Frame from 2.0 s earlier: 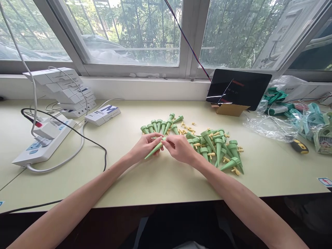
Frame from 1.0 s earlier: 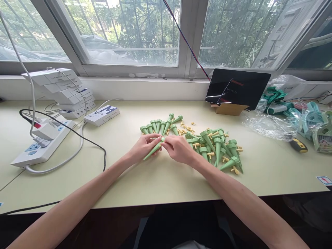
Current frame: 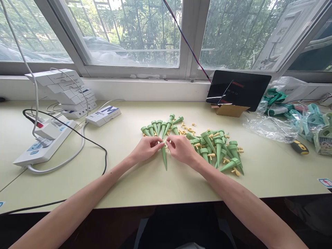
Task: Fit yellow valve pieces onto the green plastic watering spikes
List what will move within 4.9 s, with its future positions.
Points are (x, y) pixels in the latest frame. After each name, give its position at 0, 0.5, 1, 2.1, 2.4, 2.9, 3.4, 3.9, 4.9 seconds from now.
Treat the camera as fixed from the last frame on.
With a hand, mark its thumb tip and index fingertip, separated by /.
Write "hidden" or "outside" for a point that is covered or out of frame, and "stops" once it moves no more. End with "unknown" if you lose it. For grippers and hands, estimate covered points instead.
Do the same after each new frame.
green plastic watering spike: (164, 156) (165, 156) (165, 156) (165, 156) (165, 156) (165, 156) (165, 156) (164, 155) (167, 142)
small yellow valve piece: hidden hidden hidden (192, 126) (192, 124) (168, 130) (164, 141) (165, 141) (170, 133)
left hand: (166, 143)/(164, 147) (162, 140)/(161, 144) (160, 142)/(159, 146) (159, 143)/(160, 147) (159, 143)/(160, 146) (160, 138)/(154, 148) (165, 144)/(165, 144) (165, 146)/(165, 147) (162, 138)/(160, 137)
right hand: (168, 143)/(168, 147) (168, 141)/(170, 147) (167, 140)/(168, 146) (194, 128)/(192, 127) (194, 124)/(192, 126) (171, 133)/(166, 134) (167, 142)/(165, 144) (166, 142)/(164, 142) (172, 135)/(168, 135)

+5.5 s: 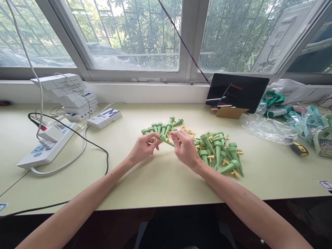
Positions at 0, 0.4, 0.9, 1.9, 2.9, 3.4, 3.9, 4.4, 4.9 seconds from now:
green plastic watering spike: (168, 142) (168, 142) (164, 139) (164, 140) (159, 144) (160, 147) stops
left hand: (162, 141)/(161, 141) (164, 141)/(161, 145) (160, 139)/(157, 141) (161, 139)/(158, 141) (158, 135)/(156, 135) (160, 137)/(158, 137) (161, 138)/(159, 136) stops
right hand: (173, 136)/(169, 136) (173, 136)/(168, 135) (169, 139)/(164, 138) (166, 143)/(162, 141) (170, 137)/(163, 134) (170, 138)/(165, 135) (168, 139)/(167, 140) stops

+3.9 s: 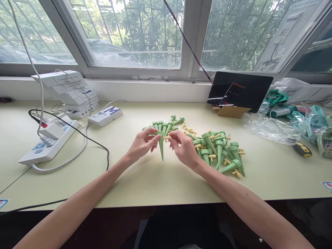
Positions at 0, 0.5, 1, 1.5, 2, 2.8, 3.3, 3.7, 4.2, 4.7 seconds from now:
left hand: (162, 136)/(159, 135) (162, 137)/(161, 134) (162, 137)/(161, 134) (163, 138)/(161, 135) (163, 140)/(162, 136) (163, 138)/(161, 135) (165, 142)/(162, 135) stops
right hand: (168, 138)/(168, 139) (169, 138)/(168, 139) (170, 139)/(167, 139) (169, 138)/(168, 141) (169, 137)/(172, 147) (169, 139)/(168, 140) stops

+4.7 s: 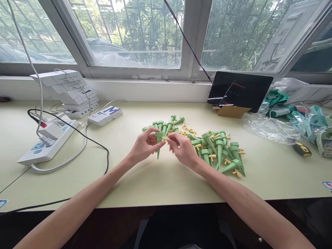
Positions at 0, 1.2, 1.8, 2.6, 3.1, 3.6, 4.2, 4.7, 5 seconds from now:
right hand: (168, 139)/(167, 142) (168, 138)/(170, 147) (167, 140)/(167, 141) (166, 140)/(167, 142) (167, 140)/(167, 143) (167, 140)/(168, 145) (166, 141)/(167, 142) (169, 139)/(171, 148) (166, 141)/(167, 144)

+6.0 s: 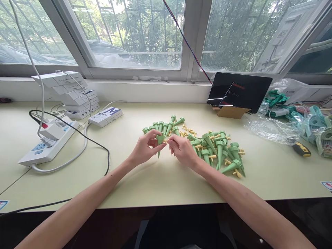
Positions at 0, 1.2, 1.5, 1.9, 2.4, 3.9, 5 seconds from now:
green plastic watering spike: (160, 146) (160, 146) (160, 146) (159, 150) (158, 150) (168, 150) (207, 119)
small yellow valve piece: (167, 142) (167, 143) (167, 143) (166, 142) (166, 142) (174, 143) hidden
left hand: (167, 145)/(162, 138) (166, 146)/(162, 140) (166, 146)/(162, 140) (163, 140)/(164, 137) (164, 138)/(166, 141) (159, 132)/(159, 139) (166, 148)/(164, 153)
right hand: (168, 140)/(169, 147) (169, 141)/(169, 149) (169, 142)/(170, 149) (167, 141)/(168, 150) (166, 142)/(171, 151) (164, 146)/(165, 138) (204, 122)/(202, 119)

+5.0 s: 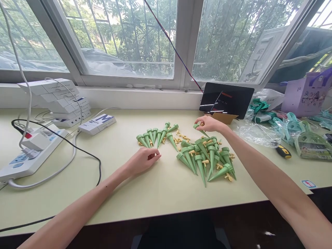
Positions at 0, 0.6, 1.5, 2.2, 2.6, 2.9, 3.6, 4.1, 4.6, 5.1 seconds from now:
green plastic watering spike: (199, 126) (197, 134) (196, 139) (198, 142) hidden hidden hidden hidden hidden hidden
green plastic watering spike: (172, 140) (172, 140) (172, 140) (172, 140) (172, 140) (172, 142) (169, 141) (156, 154) (153, 156) (151, 146)
left hand: (160, 156)/(158, 161) (160, 157)/(158, 162) (160, 157)/(158, 161) (160, 157)/(158, 162) (159, 157)/(157, 162) (159, 158)/(158, 163) (159, 158)/(157, 163) (151, 142)/(150, 153) (157, 146)/(158, 145) (147, 139)/(154, 138)
right hand: (197, 129)/(195, 126) (199, 137)/(195, 134) (195, 136)/(192, 135) (192, 134)/(197, 139) (173, 136)/(172, 134) (169, 136)/(170, 137) (168, 133)/(169, 135) (153, 149)/(155, 148) (153, 152)/(152, 144) (151, 154)/(156, 140)

